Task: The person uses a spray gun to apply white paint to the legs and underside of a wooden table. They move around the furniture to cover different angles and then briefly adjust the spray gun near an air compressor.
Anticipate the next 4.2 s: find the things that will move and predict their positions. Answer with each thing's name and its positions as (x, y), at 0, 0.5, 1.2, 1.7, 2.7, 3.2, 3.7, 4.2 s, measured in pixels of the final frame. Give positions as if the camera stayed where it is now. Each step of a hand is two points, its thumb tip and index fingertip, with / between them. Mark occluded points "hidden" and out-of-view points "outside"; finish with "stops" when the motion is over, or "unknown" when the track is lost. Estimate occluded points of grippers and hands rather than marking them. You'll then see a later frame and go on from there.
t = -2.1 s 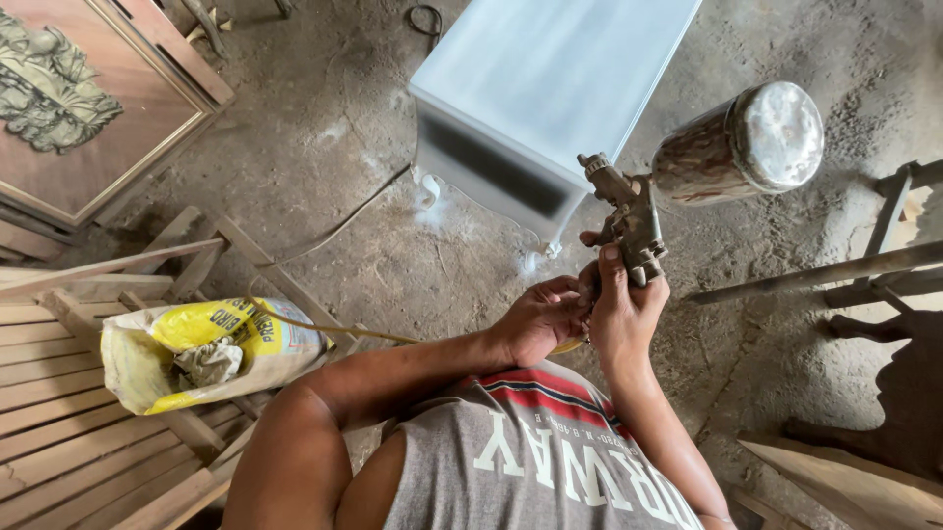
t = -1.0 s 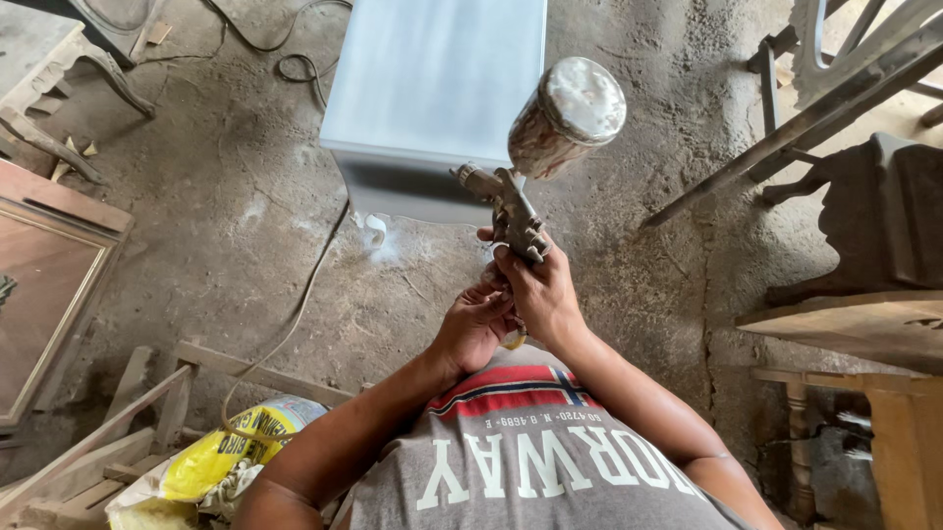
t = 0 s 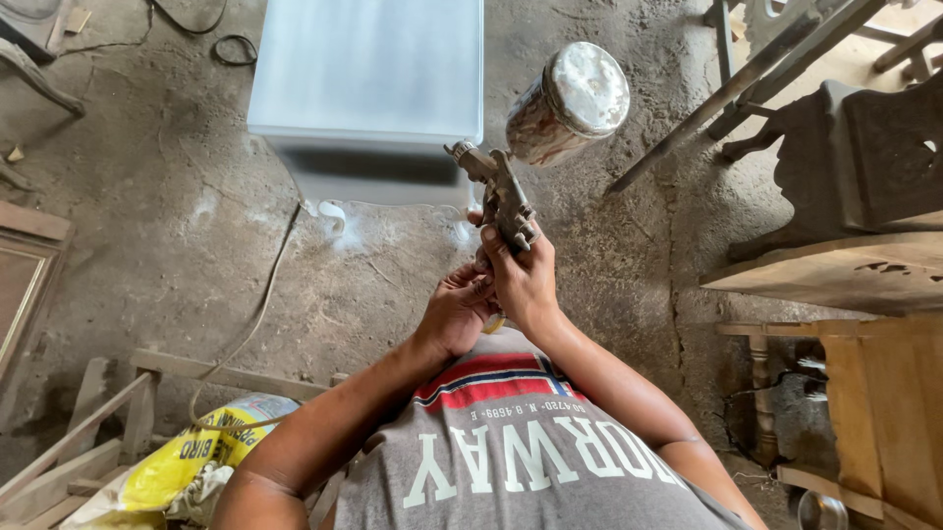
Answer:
metal spray gun with paint cup: (510, 171) (544, 170) (525, 141) (387, 220) (395, 202) (464, 214) (366, 204) (340, 208)
long yellow and grey air hose: (197, 412) (273, 423) (278, 430) (193, 404) (222, 337) (252, 313) (219, 323) (221, 324)
left hand: (485, 276)/(490, 267) (510, 281)/(514, 277) (455, 356)/(447, 354) (294, 399)/(295, 399) (318, 336)/(319, 333) (333, 314)/(335, 314) (304, 318)/(305, 316) (307, 313)/(306, 314)
right hand: (486, 229)/(483, 211) (524, 227)/(509, 222) (547, 179)/(516, 161) (394, 248)/(392, 261) (394, 221)/(398, 227) (453, 225)/(464, 229) (364, 223)/(371, 230) (337, 217)/(349, 224)

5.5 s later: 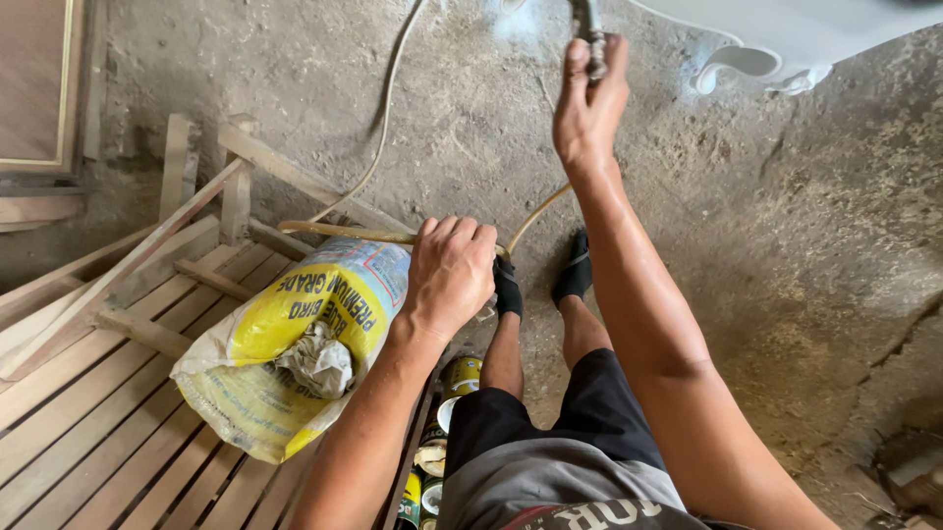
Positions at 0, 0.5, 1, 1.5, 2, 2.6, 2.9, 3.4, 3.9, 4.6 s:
metal spray gun with paint cup: (589, 24) (766, 56) (881, 100) (592, 27) (773, 60) (819, 46) outside (727, 14) outside (590, 6)
long yellow and grey air hose: (348, 231) (394, 229) (420, 220) (359, 237) (392, 233) (392, 236) (341, 248) (377, 237) (425, 221) (350, 236)
left hand: (486, 249)/(485, 250) (536, 262)/(532, 258) (557, 263)/(552, 259) (493, 245)/(490, 247) (529, 248)/(526, 243) (524, 250)/(526, 251) (470, 244)/(475, 241) (505, 242)/(509, 239) (552, 243)/(555, 243) (477, 232)/(482, 227)
right hand: (581, 52)/(586, 57) (744, 118)/(732, 123) (843, 153)/(828, 142) (583, 53)/(590, 54) (749, 120)/(738, 120) (783, 113)/(771, 102) (622, 42)/(627, 44) (715, 73)/(710, 77) (911, 162)/(900, 150) (583, 32)/(600, 9)

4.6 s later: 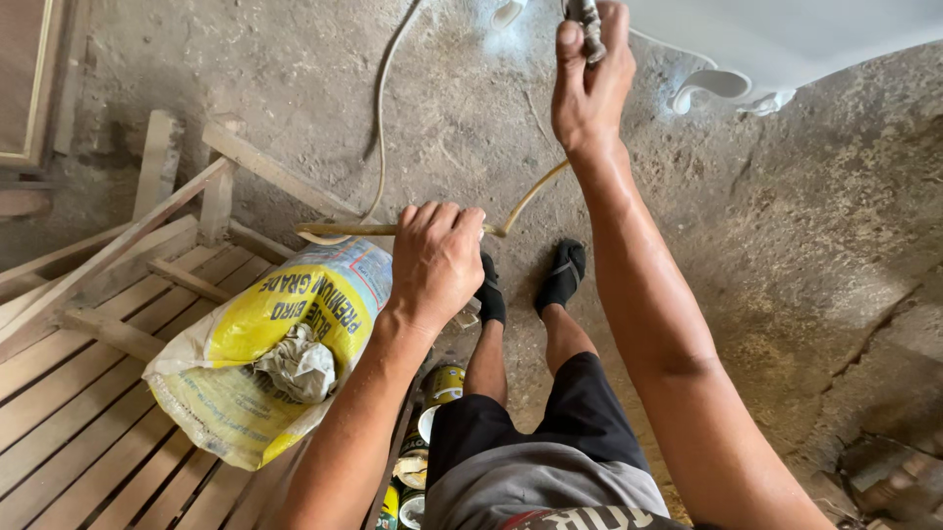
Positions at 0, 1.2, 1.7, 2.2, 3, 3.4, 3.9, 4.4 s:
metal spray gun with paint cup: (586, 18) (697, 33) (713, 39) (876, 123) (719, 62) (880, 132) (634, 59) (791, 113)
long yellow and grey air hose: (348, 228) (384, 227) (396, 222) (434, 225) (430, 213) (450, 210) (396, 222) (434, 221)
left hand: (473, 228)/(479, 224) (506, 239)/(510, 236) (519, 240)/(523, 234) (548, 252)/(551, 251) (544, 234)/(546, 236) (562, 244)/(564, 246) (513, 235)/(514, 235) (546, 251)/(549, 253)
right hand: (580, 40)/(594, 22) (685, 90)/(678, 82) (709, 81)/(702, 80) (841, 151)/(831, 141) (712, 103)/(711, 106) (840, 159)/(835, 157) (623, 77)/(623, 80) (770, 139)/(765, 139)

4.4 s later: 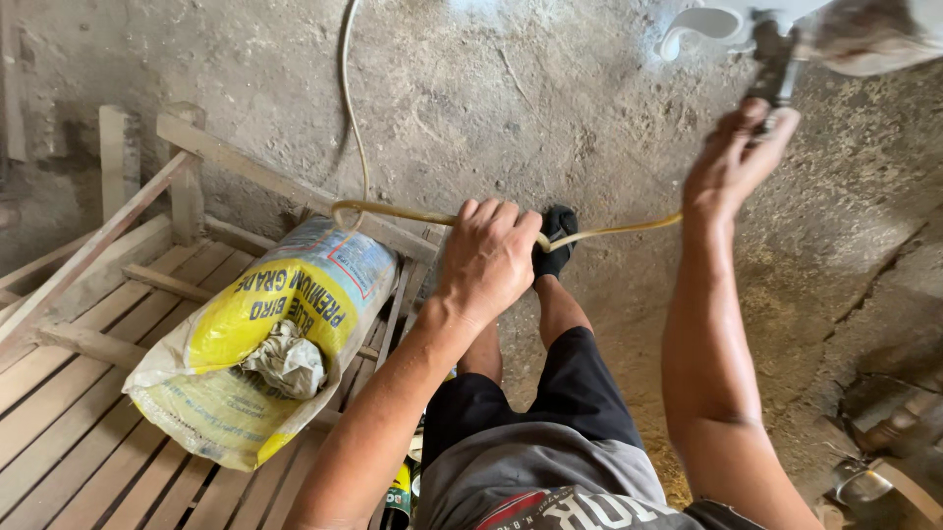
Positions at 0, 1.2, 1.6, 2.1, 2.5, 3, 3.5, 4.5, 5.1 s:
metal spray gun with paint cup: (784, 56) outside outside outside hidden hidden hidden hidden hidden
long yellow and grey air hose: (395, 211) (356, 285) (399, 269) (445, 185) (307, 152) hidden hidden hidden hidden
left hand: (520, 233)/(523, 235) (526, 312)/(522, 295) (584, 279)/(580, 240) (660, 238)/(656, 201) (164, 133)/(163, 105) unknown
right hand: (760, 89)/(756, 88) outside outside outside unknown

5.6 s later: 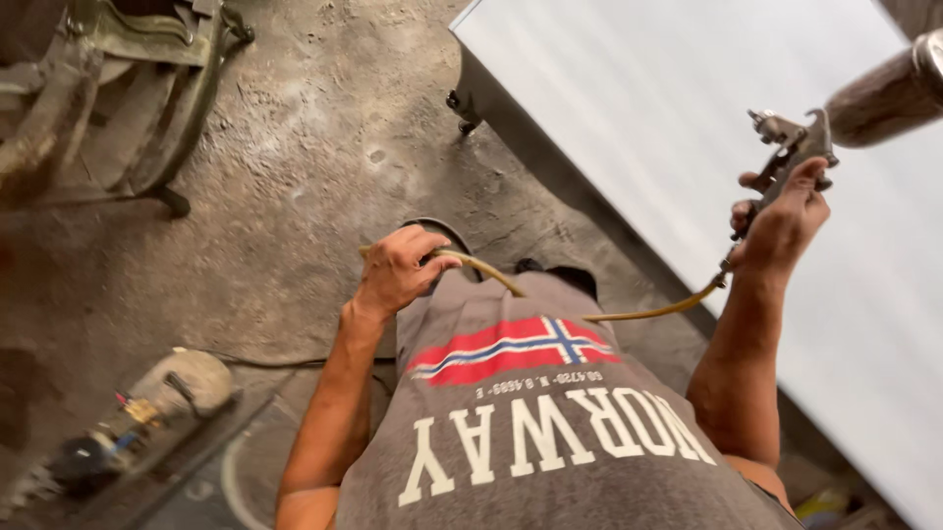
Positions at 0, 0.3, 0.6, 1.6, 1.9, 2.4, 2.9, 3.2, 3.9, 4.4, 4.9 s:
metal spray gun with paint cup: (819, 130) (707, 121) (561, 23) (569, 65) (470, 144) (405, 321) (434, 362) (469, 344) (379, 287) (445, 430) outside
long yellow and grey air hose: (469, 261) (364, 195) (357, 150) (346, 184) (283, 178) (275, 317) (299, 349) (272, 338) (319, 269) (332, 285) (393, 339)
left hand: (459, 264)/(443, 244) (355, 191)/(343, 182) (344, 141)/(327, 133) (335, 176)/(326, 164) (360, 229)/(365, 212) (406, 391)/(415, 395) (415, 419)/(425, 421) (415, 407)/(426, 402) (310, 249)/(316, 250) (327, 257)/(335, 256) (399, 310)/(402, 313)
right hand: (826, 159)/(774, 165) (702, 150)/(669, 150) (573, 43)/(551, 58) (555, 111)/(540, 117) (457, 201)/(449, 182) (379, 463)/(367, 385) (412, 503)/(389, 421) (405, 445)/(415, 379) (316, 305)/(337, 285) (385, 432)/(405, 413) outside

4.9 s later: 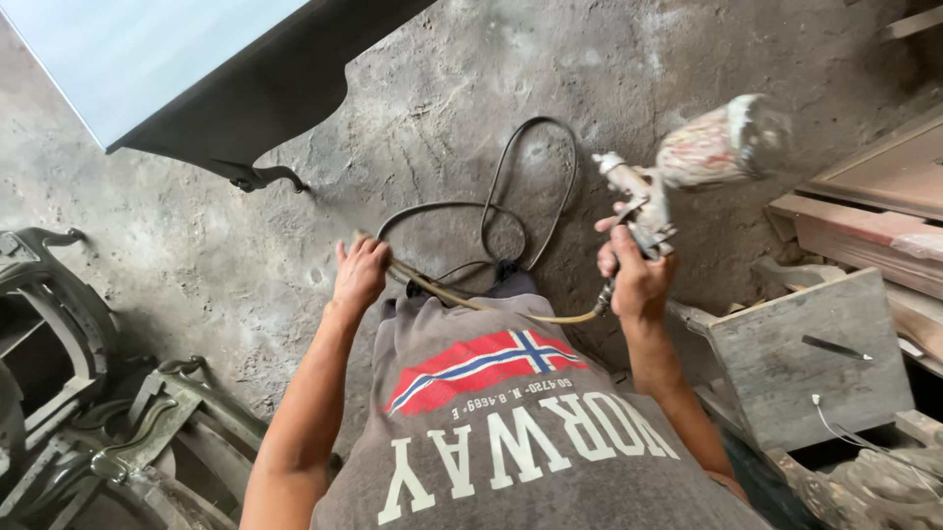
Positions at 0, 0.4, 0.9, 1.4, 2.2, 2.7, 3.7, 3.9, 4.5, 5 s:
metal spray gun with paint cup: (654, 180) (780, 199) (587, 185) (522, 215) (776, 307) (823, 140) (646, 98) (528, 82) (477, 91) (473, 93)
long yellow and grey air hose: (413, 274) (471, 233) (392, 208) (352, 102) (470, 149) (535, 106) (521, 243) (460, 219) (424, 169) (424, 169)
left hand: (381, 260)/(386, 258) (454, 229)/(447, 215) (353, 175)/(354, 163) (366, 167)/(367, 153) (506, 233)/(517, 216) (634, 143)/(627, 135) (605, 191)/(596, 188) (521, 160)/(512, 156) (499, 99)/(494, 94) (501, 99)/(494, 90)
right hand: (619, 225)/(619, 203) (716, 235)/(733, 214) (534, 217)/(554, 201) (471, 245)/(475, 238) (710, 330)/(726, 312) (784, 173)/(776, 165) (661, 120)/(653, 104) (549, 99)/(543, 93) (496, 112)/(492, 111) (496, 114)/(491, 116)

